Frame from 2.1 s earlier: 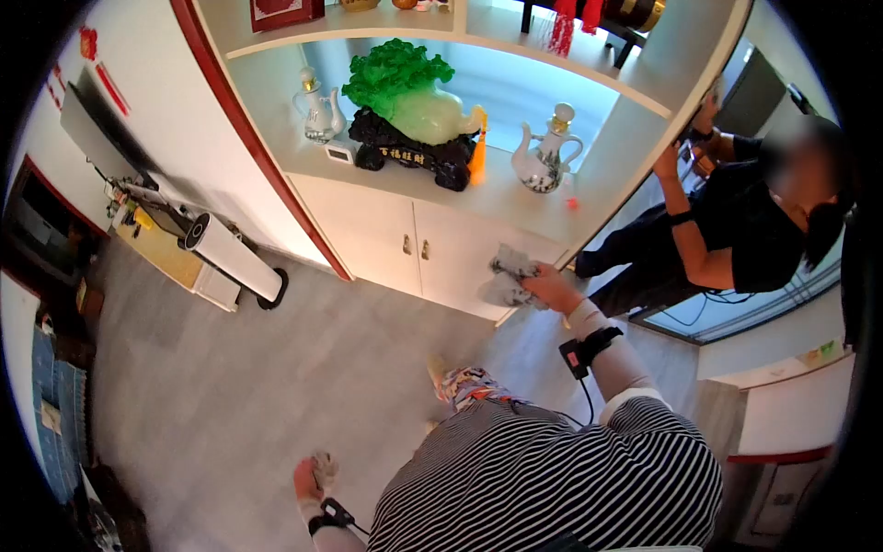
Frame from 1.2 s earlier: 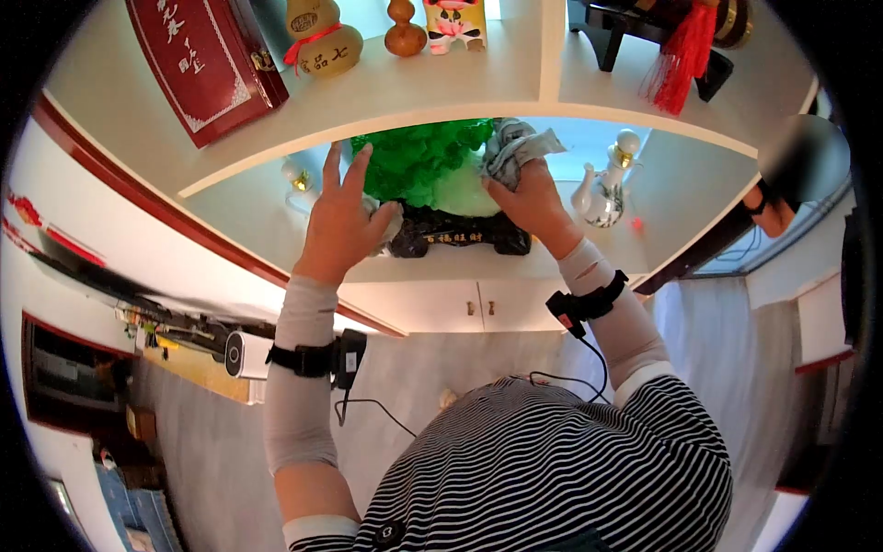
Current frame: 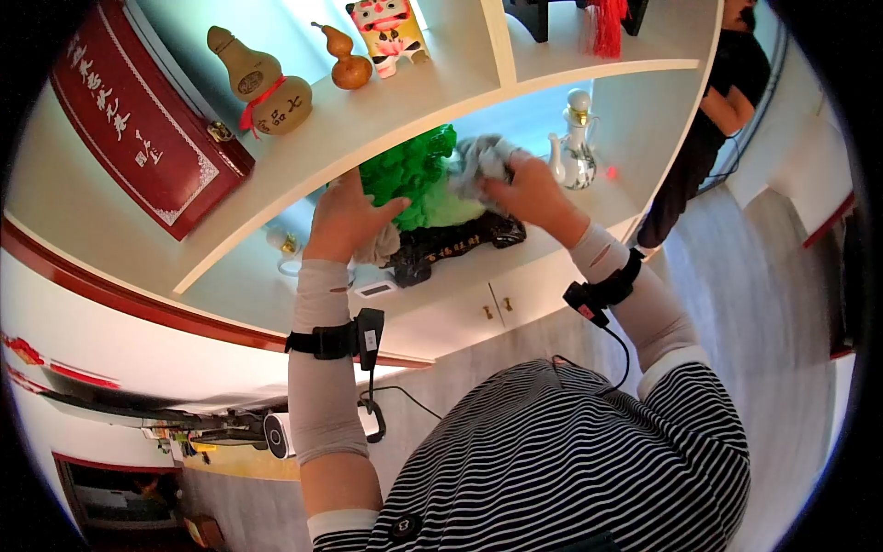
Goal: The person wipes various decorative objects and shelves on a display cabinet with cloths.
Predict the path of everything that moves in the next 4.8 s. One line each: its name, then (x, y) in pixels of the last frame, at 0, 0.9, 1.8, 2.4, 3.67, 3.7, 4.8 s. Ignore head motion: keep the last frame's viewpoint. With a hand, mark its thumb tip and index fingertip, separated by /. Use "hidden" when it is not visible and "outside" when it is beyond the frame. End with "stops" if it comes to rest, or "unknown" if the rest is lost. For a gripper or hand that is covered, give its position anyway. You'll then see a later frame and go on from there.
grey cloth: (480, 163) (478, 157) (463, 178) (468, 197) (444, 229) (452, 229) (432, 243)
right hand: (487, 184)/(493, 162) (453, 154)/(451, 142) (457, 202)/(453, 173) (489, 209)/(473, 188) (471, 220)/(457, 201) (473, 223)/(460, 203) (446, 240)/(435, 229)

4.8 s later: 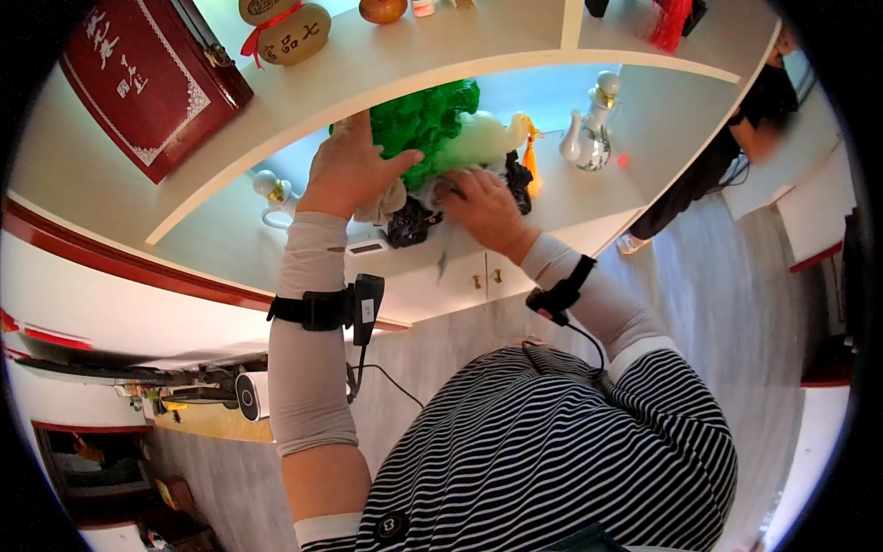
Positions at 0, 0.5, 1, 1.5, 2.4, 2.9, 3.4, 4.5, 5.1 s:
grey cloth: (441, 204) (482, 204) (454, 223) (450, 225) (456, 229) (390, 233) (370, 236) (371, 236) (358, 243)
beige fluffy cloth: (385, 201) (385, 203) (380, 210) (399, 251) (477, 410) (347, 351) (332, 331) (338, 310) (336, 311)
left hand: (416, 154)/(371, 92) (418, 157)/(369, 95) (406, 161)/(356, 101) (383, 445)/(361, 442) (412, 406)/(405, 405) (371, 326)/(364, 311) (337, 306)/(335, 297) (341, 282)/(340, 279) (338, 282)/(338, 279)
right hand: (457, 203)/(446, 190) (497, 205)/(489, 191) (472, 216)/(459, 202) (469, 221)/(459, 212) (480, 215)/(456, 199) (418, 225)/(390, 210) (393, 237)/(372, 218) (390, 232)/(375, 199) (368, 233)/(363, 225)

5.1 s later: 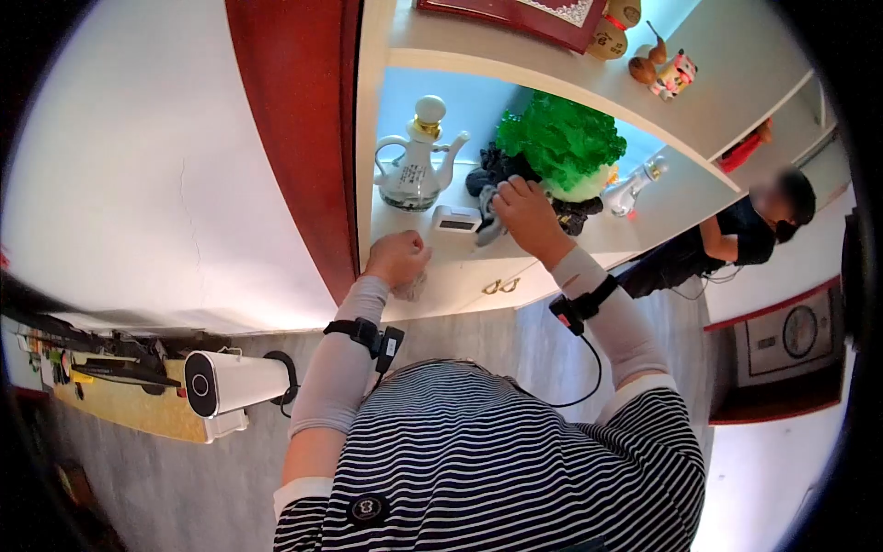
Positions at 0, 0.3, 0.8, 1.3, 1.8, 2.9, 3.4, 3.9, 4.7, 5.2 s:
grey cloth: (488, 215) (497, 217) (473, 272) (461, 265) (542, 306) (595, 245) (548, 259) (453, 224) (454, 190) (452, 177)
small white digital clock: (457, 221) (457, 221) (457, 221) (452, 220) (547, 265) (609, 219) (602, 219) stops
left hand: (429, 251)/(418, 249) (430, 251)/(418, 248) (429, 252)/(421, 232) (429, 252)/(421, 237) (430, 250)/(422, 238) (429, 248)/(419, 238) (429, 247)/(420, 238) stops
right hand: (507, 209)/(503, 200) (510, 215)/(509, 206) (487, 264)/(481, 248) (473, 258)/(463, 239) (552, 302)/(551, 278) (601, 239)/(601, 225) (556, 257)/(555, 234) (450, 261)/(452, 231) (450, 203)/(450, 184) (448, 187)/(449, 167)

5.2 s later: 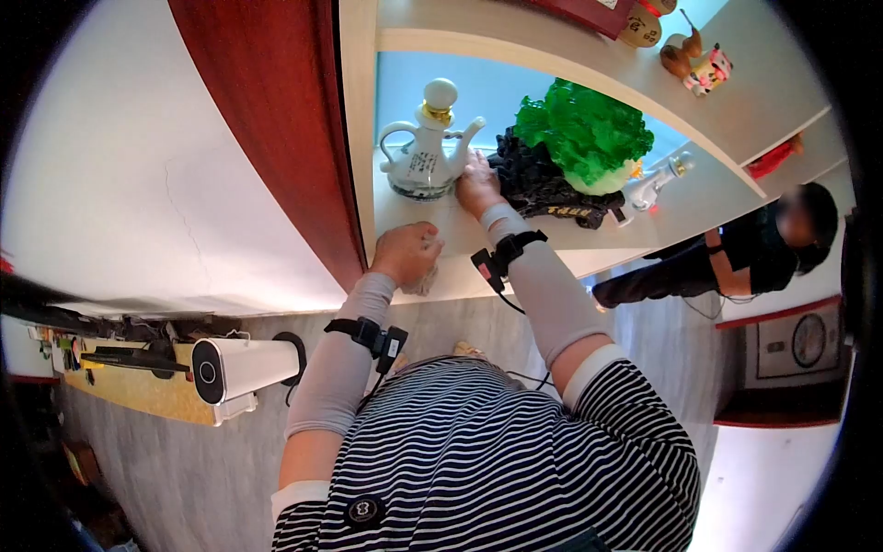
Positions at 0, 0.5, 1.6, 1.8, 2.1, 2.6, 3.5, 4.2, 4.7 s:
grey cloth: (466, 163) (467, 164) (464, 173) (465, 170) (464, 189) (458, 206) (475, 199) (461, 150) (450, 192)
beige fluffy cloth: (421, 279) (422, 279) (420, 279) (422, 279) (422, 278) (424, 278) (430, 205) (422, 193) (429, 193)
left hand: (439, 243)/(432, 235) (439, 242)/(432, 234) (437, 242)/(431, 233) (439, 241)/(431, 232) (438, 243)/(429, 235) (439, 245)/(429, 242) (425, 156)/(394, 115) (421, 141)/(402, 127) (421, 139)/(403, 130)
right hand: (461, 174)/(463, 153) (458, 174)/(458, 156) (460, 192)/(459, 176) (461, 188)/(459, 174) (460, 216)/(458, 200) (467, 231)/(464, 217) (498, 186)/(494, 171) (462, 128)/(477, 117) (459, 163)/(462, 168)

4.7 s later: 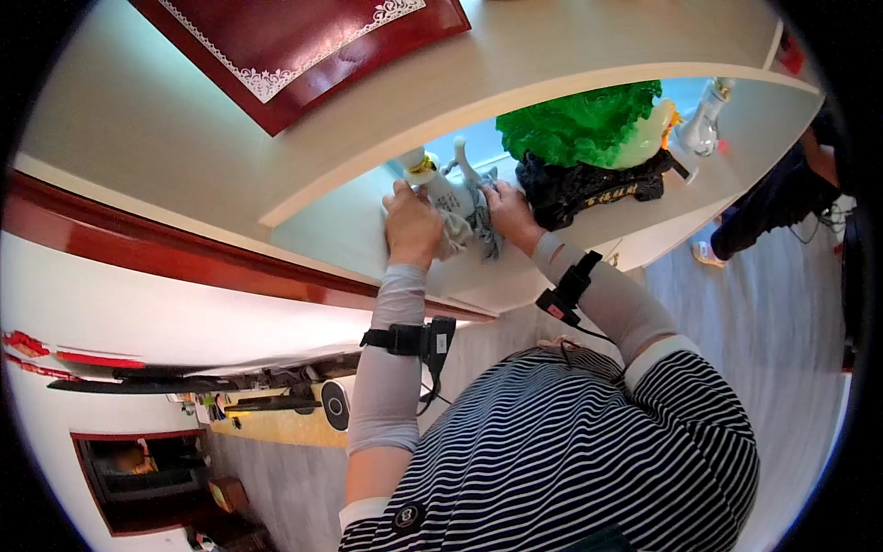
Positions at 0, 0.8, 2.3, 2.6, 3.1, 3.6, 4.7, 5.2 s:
grey cloth: (483, 218) (470, 194) (447, 208) (445, 192) (442, 207) (444, 191) (457, 206) (460, 207)
white porcelain teapot with gold collar: (444, 196) (438, 190) hidden hidden hidden hidden (430, 171) (434, 185)
right hand: (480, 188)/(488, 189) (477, 190)/(485, 166) (394, 164)/(381, 131) (417, 140)/(410, 120) (394, 167)/(379, 149) (420, 132)/(411, 118) (463, 194)/(462, 173) (476, 212)/(471, 194)

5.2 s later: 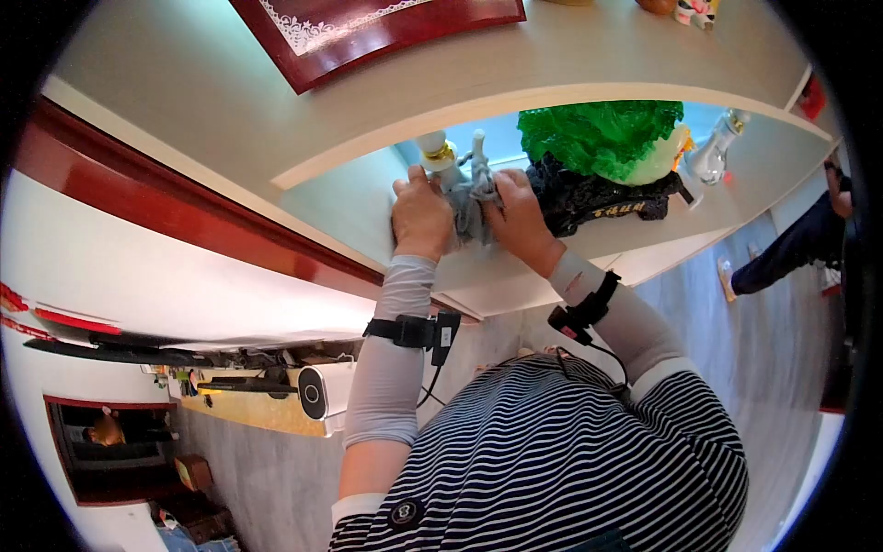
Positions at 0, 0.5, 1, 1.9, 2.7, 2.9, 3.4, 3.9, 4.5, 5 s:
grey cloth: (473, 200) (477, 205) (471, 194) (484, 237) (460, 194) (482, 202) (470, 246) (506, 244) (488, 235) (483, 246)
beige fluffy cloth: (453, 237) (454, 237) (450, 239) (450, 244) (456, 255) (459, 251) (447, 266) (452, 243) stops
white porcelain teapot with gold collar: (446, 177) (449, 181) (446, 174) (459, 186) (443, 176) (453, 183) (447, 179) (460, 191) stops
left hand: (436, 180)/(418, 174) (435, 182)/(418, 174) (436, 182)/(420, 175) (436, 187)/(419, 174) (443, 199)/(436, 184) (447, 198)/(439, 184) (449, 209)/(430, 182) (437, 195)/(401, 159) (436, 200)/(420, 186) (440, 204)/(435, 200)
right hand: (488, 207)/(486, 188) (488, 208)/(486, 194) (482, 211)/(486, 194) (507, 238)/(500, 225) (469, 193)/(469, 178) (472, 224)/(470, 213) (458, 222)/(456, 202) (492, 187)/(497, 172) (489, 195)/(498, 181) (479, 213)/(483, 188)

